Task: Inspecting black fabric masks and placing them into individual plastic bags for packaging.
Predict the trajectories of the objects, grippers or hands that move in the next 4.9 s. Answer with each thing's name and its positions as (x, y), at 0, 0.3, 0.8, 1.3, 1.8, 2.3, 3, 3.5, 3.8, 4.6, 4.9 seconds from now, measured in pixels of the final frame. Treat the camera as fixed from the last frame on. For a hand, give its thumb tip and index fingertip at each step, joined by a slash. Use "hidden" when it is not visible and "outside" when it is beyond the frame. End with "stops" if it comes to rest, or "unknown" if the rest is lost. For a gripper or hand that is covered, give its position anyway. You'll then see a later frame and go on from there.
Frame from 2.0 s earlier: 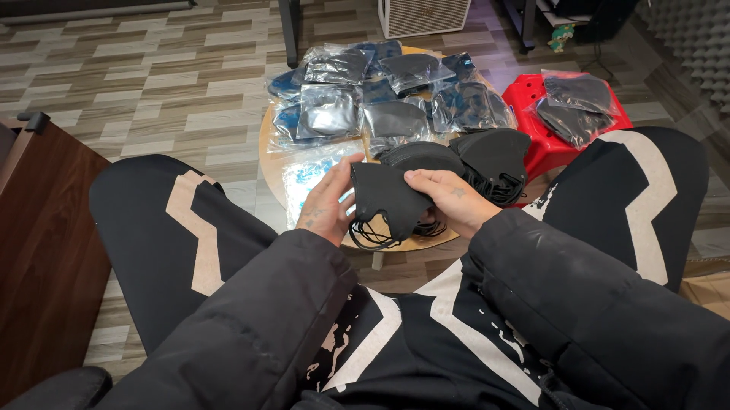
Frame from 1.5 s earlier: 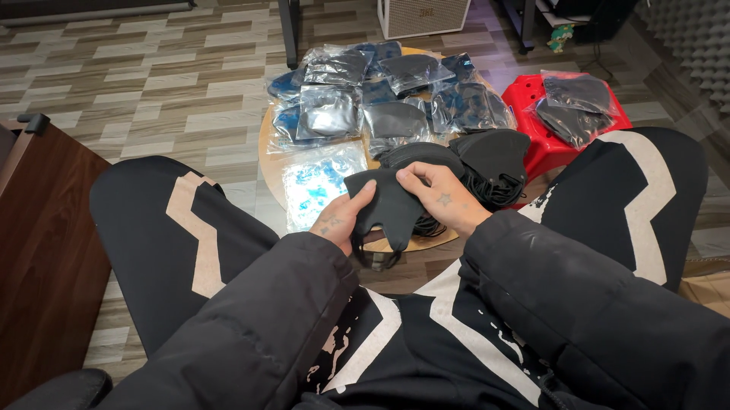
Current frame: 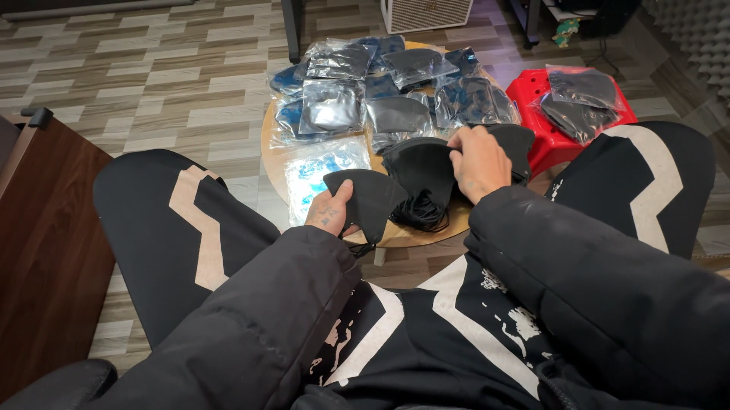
stack of black fabric masks: (367, 199) (363, 194) (365, 203) (381, 201) (386, 197) (368, 198) (366, 198) (365, 196) (359, 191) (374, 200) (385, 198)
black fabric mask: (422, 165) (436, 170) (383, 197) (384, 196) hidden hidden hidden hidden hidden hidden hidden
black fabric mask: hidden hidden (419, 153) (419, 153) (419, 153) (419, 153) (419, 153) (420, 163) (440, 169) (390, 191) (388, 192)
left hand: (355, 180)/(342, 189) (349, 174)/(339, 183) (375, 169)/(365, 179) (364, 163)/(365, 181) (347, 156)/(363, 153) (354, 174)/(349, 186) (353, 176)/(341, 184) (352, 175)/(341, 183) (344, 175)/(335, 183) (359, 152)/(367, 176) (356, 158)/(366, 167)
right hand: (453, 155)/(454, 147) (458, 149)/(454, 146) (404, 181)/(408, 176) (405, 175)/(401, 179) (407, 171)/(395, 185) (417, 169)/(417, 176) (429, 191)/(430, 182) (446, 161)/(442, 151) (465, 148)/(458, 143) (409, 174)/(413, 173) (410, 172)/(401, 181)

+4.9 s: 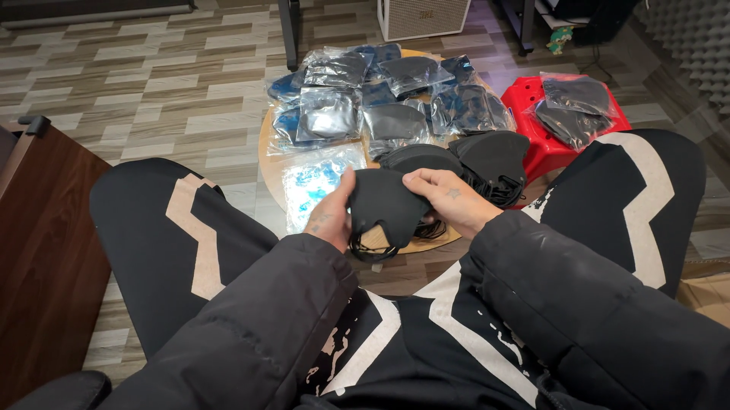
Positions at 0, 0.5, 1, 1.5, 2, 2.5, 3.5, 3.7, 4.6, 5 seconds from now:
stack of black fabric masks: (383, 206) (385, 205) (361, 204) (365, 205) (365, 204) (357, 198) (371, 207) (381, 203) (368, 205) (360, 200)
black fabric mask: (420, 158) (420, 158) (420, 158) (420, 158) (412, 170) (437, 160) (386, 203) (386, 203) hidden hidden
left hand: (353, 167)/(364, 175) (345, 166)/(360, 163) (343, 190)/(336, 199) (345, 188)/(333, 197) (349, 186)/(337, 194) (341, 184)/(330, 190) (363, 166)/(362, 184) (352, 161)/(359, 170) (353, 182)/(347, 189) (344, 184)/(332, 189)
right hand: (407, 180)/(399, 189) (405, 178)/(393, 194) (416, 179)/(416, 183) (421, 201)/(422, 190) (435, 173)/(436, 168) (459, 137)/(452, 132) (397, 180)/(406, 174) (403, 175)/(396, 184) (406, 169)/(406, 178) (420, 199)/(421, 190)

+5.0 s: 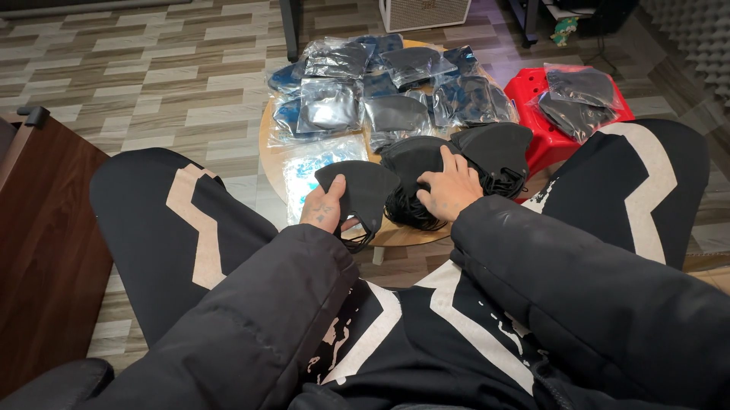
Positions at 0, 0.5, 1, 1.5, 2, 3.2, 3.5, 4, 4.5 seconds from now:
stack of black fabric masks: (362, 191) (362, 191) (355, 188) (365, 197) (378, 195) (359, 192) (360, 193) (363, 194) (356, 188)
black fabric mask: (414, 158) (412, 159) (431, 170) (383, 193) (382, 190) hidden hidden hidden hidden
black fabric mask: hidden hidden hidden (409, 152) (409, 152) (409, 152) (409, 152) (415, 162) (421, 185)
left hand: (346, 175)/(333, 180) (339, 181)/(327, 186) (340, 171)/(330, 176) (372, 170)/(365, 176) (354, 164)/(362, 177) (337, 174)/(327, 183) (346, 172)/(332, 180) (341, 176)/(327, 183) (333, 177)/(326, 183)
right hand: (421, 191)/(423, 182) (439, 165)/(435, 153) (451, 152)/(445, 147) (401, 169)/(402, 167) (398, 165)/(397, 169) (424, 183)/(427, 175) (428, 186)/(431, 174) (446, 155)/(446, 144) (432, 154)/(425, 154)

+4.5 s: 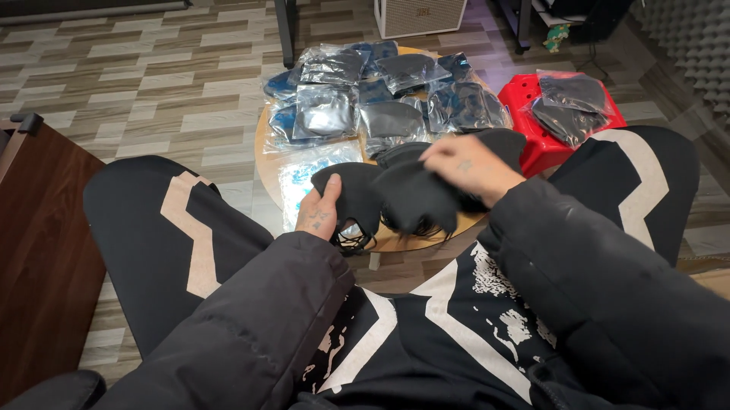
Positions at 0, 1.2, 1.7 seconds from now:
stack of black fabric masks: (352, 192) (381, 194) (380, 195)
black fabric mask: (415, 194) (381, 194) (377, 195)
left hand: (329, 182)/(322, 188) (334, 156)/(352, 149) (334, 160)/(356, 155)
right hand: (427, 160)/(421, 159) (400, 166)/(393, 182) (394, 163)/(389, 182)

